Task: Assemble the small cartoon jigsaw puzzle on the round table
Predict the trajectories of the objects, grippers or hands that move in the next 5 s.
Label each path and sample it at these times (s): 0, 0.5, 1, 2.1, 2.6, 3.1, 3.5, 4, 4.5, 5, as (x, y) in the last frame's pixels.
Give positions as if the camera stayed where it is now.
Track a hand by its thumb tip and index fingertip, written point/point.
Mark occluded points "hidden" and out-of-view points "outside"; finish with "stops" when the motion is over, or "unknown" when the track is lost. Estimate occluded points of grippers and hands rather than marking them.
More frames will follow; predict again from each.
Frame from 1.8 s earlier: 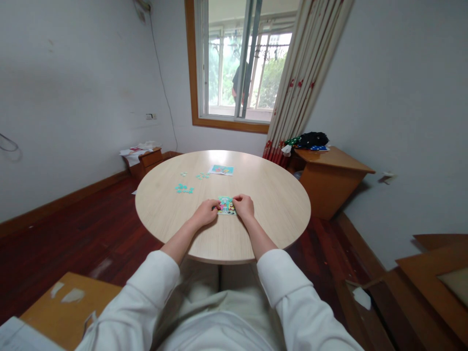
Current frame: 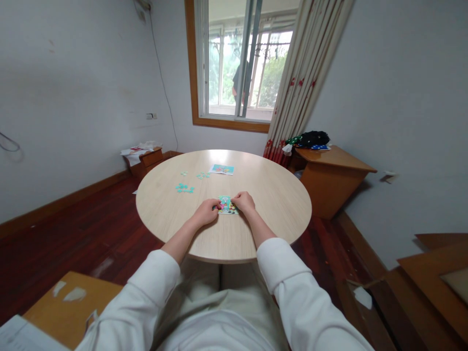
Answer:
left hand: (215, 210)/(222, 211) (215, 210)/(222, 210) (215, 209)/(221, 210) (215, 209)/(222, 210) (215, 209)/(222, 210) (203, 199)/(208, 199) (197, 198)/(196, 195) (194, 196)/(199, 193) (195, 196)/(197, 197) (198, 197)/(197, 196)
right hand: (233, 202)/(233, 202) (244, 191)/(243, 194) (245, 190)/(243, 194) (236, 200)/(232, 201) stops

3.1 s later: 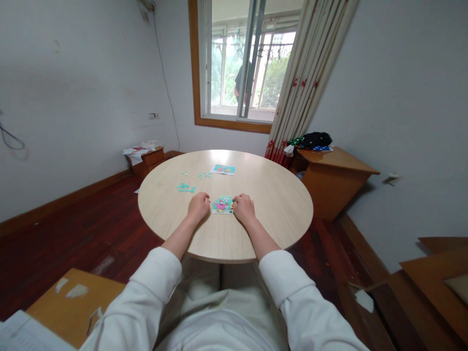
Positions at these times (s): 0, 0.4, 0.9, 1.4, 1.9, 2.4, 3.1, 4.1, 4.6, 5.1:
left hand: (205, 199)/(210, 199) (198, 199)/(198, 195) (196, 196)/(200, 194) (196, 197)/(199, 197) (200, 197)/(198, 196) (200, 197)/(199, 195) (200, 198)/(200, 197) (201, 197)/(200, 197) (200, 192)/(199, 194) (200, 189)/(199, 189)

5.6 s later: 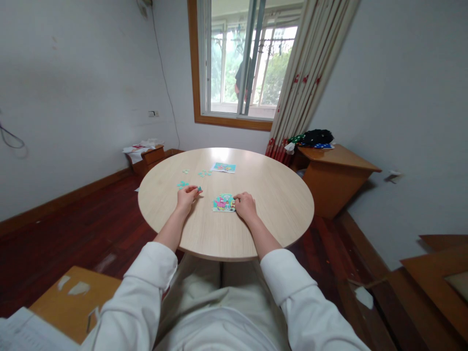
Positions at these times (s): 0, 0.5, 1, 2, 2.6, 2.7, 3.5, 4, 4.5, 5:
left hand: (200, 188)/(196, 188) (204, 189)/(200, 190) (208, 190)/(204, 191) (208, 191)/(205, 192) (207, 190)/(203, 191) (206, 189)/(202, 191) (199, 188)/(196, 189) (198, 188)/(195, 188) (200, 188)/(196, 189) (207, 194)/(204, 195)

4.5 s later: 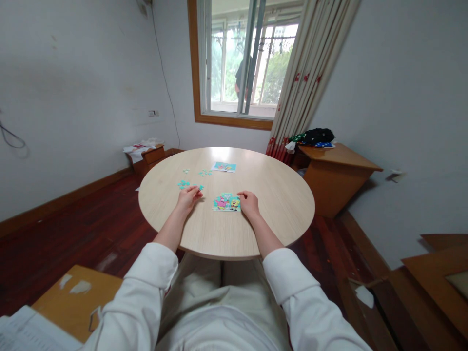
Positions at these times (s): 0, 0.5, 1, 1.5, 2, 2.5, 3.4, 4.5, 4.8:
turquoise jigsaw piece: (201, 188) (206, 194) (205, 193) (198, 186) (196, 187) (208, 198) (194, 184) (204, 192) (199, 195)
left hand: (200, 188)/(197, 188) (207, 193)/(204, 194) (207, 192)/(205, 191) (197, 187)/(195, 187) (197, 187)/(195, 188) (208, 197)/(209, 197) (193, 186)/(190, 187) (203, 192)/(202, 191) (197, 194)/(196, 193)

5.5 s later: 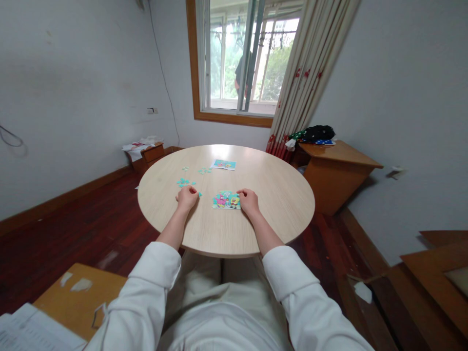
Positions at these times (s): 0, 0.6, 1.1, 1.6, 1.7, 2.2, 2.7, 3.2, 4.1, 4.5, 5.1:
left hand: (197, 194)/(196, 195) (189, 186)/(187, 189) (178, 184)/(180, 184) (179, 187)/(181, 182) (181, 187)/(183, 182) (196, 188)/(198, 183) (197, 190)/(199, 188) (197, 189)/(200, 188) (205, 184)/(204, 181) (203, 181)/(203, 180) (209, 175)/(207, 172)
right hand: (242, 194)/(236, 194) (242, 194)/(237, 193) (243, 194)/(237, 194) (243, 195)/(237, 195) (243, 195)/(237, 195) (228, 198)/(227, 195) (220, 203)/(223, 194) (221, 200)/(222, 192) (221, 193)/(220, 187) (221, 189)/(221, 185) (223, 185)/(221, 184)

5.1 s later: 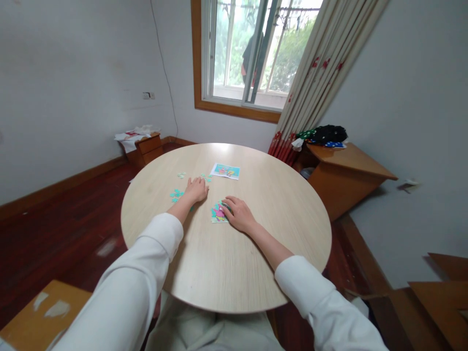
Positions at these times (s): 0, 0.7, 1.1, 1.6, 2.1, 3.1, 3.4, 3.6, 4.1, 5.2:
pale green jigsaw piece: (209, 181) hidden hidden (216, 194) (218, 199) stops
left hand: (207, 186)/(205, 181) (215, 183)/(211, 176) (218, 194)/(215, 185) (214, 191)/(218, 192) (206, 194)/(209, 193) (211, 197)/(211, 197) (210, 199)/(212, 198) (212, 199)/(211, 198) (210, 198)/(210, 199) (209, 196)/(211, 197)
right hand: (223, 207)/(221, 203) (224, 207)/(220, 202) (225, 207)/(222, 202) (227, 208)/(224, 205) (228, 208)/(226, 207) (229, 207)/(226, 207) (234, 203)/(230, 204) (235, 203)/(231, 203) (234, 204)/(229, 203) (227, 197)/(222, 197)

